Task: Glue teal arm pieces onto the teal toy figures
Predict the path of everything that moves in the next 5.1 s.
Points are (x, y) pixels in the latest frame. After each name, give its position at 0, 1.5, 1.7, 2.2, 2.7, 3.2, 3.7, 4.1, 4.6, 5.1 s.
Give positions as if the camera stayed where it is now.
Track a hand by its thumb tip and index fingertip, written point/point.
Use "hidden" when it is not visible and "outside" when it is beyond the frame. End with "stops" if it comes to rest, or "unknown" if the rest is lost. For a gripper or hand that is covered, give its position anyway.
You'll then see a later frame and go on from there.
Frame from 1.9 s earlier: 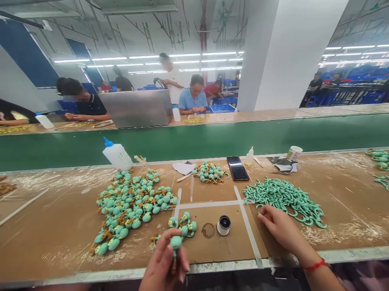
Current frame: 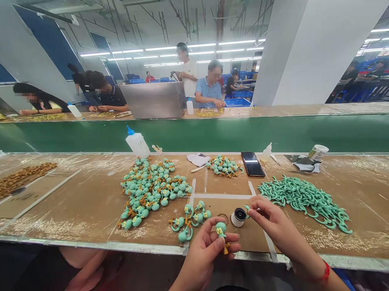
teal toy figure with orange body: (222, 233) (215, 237) (215, 238) (214, 239) (213, 239) (211, 236) (217, 233) (219, 233) (221, 235) (225, 241)
curved teal arm piece: (247, 209) (241, 206) (241, 206) (245, 211) (244, 213) (244, 214) (237, 226) (233, 231) (231, 236) (232, 245)
left hand: (226, 236)/(223, 222) (217, 238)/(216, 227) (216, 239)/(216, 227) (214, 239)/(215, 227) (214, 241)/(215, 228) (216, 240)/(213, 225) (223, 240)/(217, 220) (226, 242)/(220, 221) (228, 244)/(223, 221) (226, 261)/(230, 226)
right hand: (248, 209)/(251, 218) (239, 206)/(244, 215) (241, 206)/(245, 215) (245, 210)/(250, 220) (243, 212)/(249, 221) (245, 212)/(251, 222) (238, 227)/(237, 237) (235, 232)/(235, 246) (236, 240)/(235, 254) (239, 249)/(237, 257)

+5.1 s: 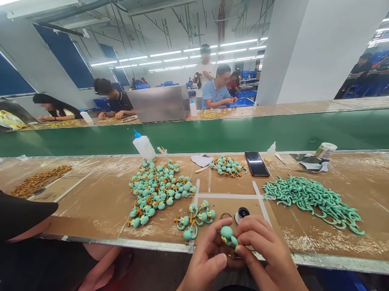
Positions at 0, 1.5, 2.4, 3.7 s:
teal toy figure with orange body: (227, 237) (228, 259) (231, 258) (224, 249)
curved teal arm piece: (235, 241) (236, 276) (239, 275) (231, 264)
left hand: (228, 255)/(232, 223) (234, 290)/(237, 266) (239, 288)/(241, 265) (232, 271)/(234, 252)
right hand: (241, 245)/(239, 253) (242, 288)/(235, 256) (241, 280)/(236, 255) (230, 258)/(228, 247)

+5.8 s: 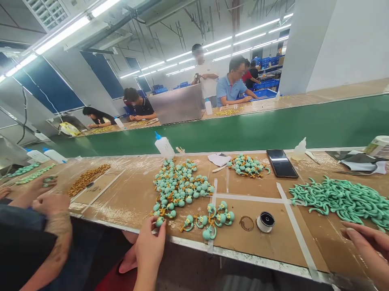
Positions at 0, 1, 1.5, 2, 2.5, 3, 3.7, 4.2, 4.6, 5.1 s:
teal toy figure with orange body: (159, 221) (160, 217) (185, 221) (209, 224) (250, 252) (271, 260) (273, 260) (275, 261) (266, 257) (258, 257)
curved teal arm piece: hidden hidden hidden (342, 221) (340, 215) (313, 247) (282, 249) (283, 248) (293, 247) (281, 242)
left hand: (164, 221)/(159, 218) (156, 220)/(155, 210) (181, 213)/(186, 208) (206, 219)/(209, 216) (253, 252)/(253, 240) (272, 260)/(276, 249) (274, 258)/(274, 236) (275, 261)/(278, 240) (268, 259)/(272, 243) (260, 258)/(259, 248)

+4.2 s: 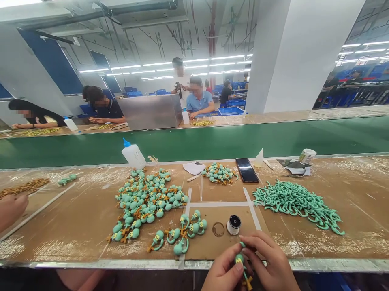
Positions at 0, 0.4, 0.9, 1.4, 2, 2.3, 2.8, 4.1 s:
teal toy figure with orange body: (241, 264) (234, 261) (229, 263) (221, 256) (219, 255) (220, 256) (221, 256) (218, 250)
curved teal arm piece: (243, 245) (249, 241) (239, 237) (221, 210) (218, 212) (218, 213) (220, 213) (226, 218)
left hand: (242, 264)/(245, 244) (236, 264)/(240, 248) (229, 264)/(229, 256) (220, 257)/(222, 247) (219, 257)/(221, 248) (219, 258)/(221, 248) (220, 258)/(222, 248) (215, 251)/(221, 241)
right hand: (248, 249)/(240, 242) (254, 242)/(251, 246) (252, 237)/(249, 246) (237, 210)/(243, 216) (235, 213)/(240, 221) (234, 213)/(240, 222) (234, 214)/(240, 222) (238, 213)/(246, 223)

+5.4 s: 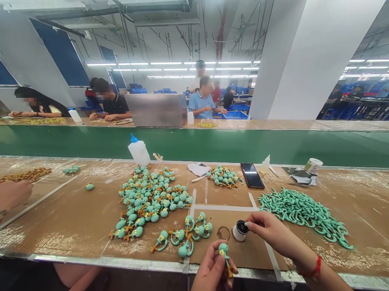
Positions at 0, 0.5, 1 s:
curved teal arm piece: (246, 224) (249, 221) (254, 229)
right hand: (246, 223)/(253, 232) (251, 222)/(256, 230) (258, 227)/(250, 235)

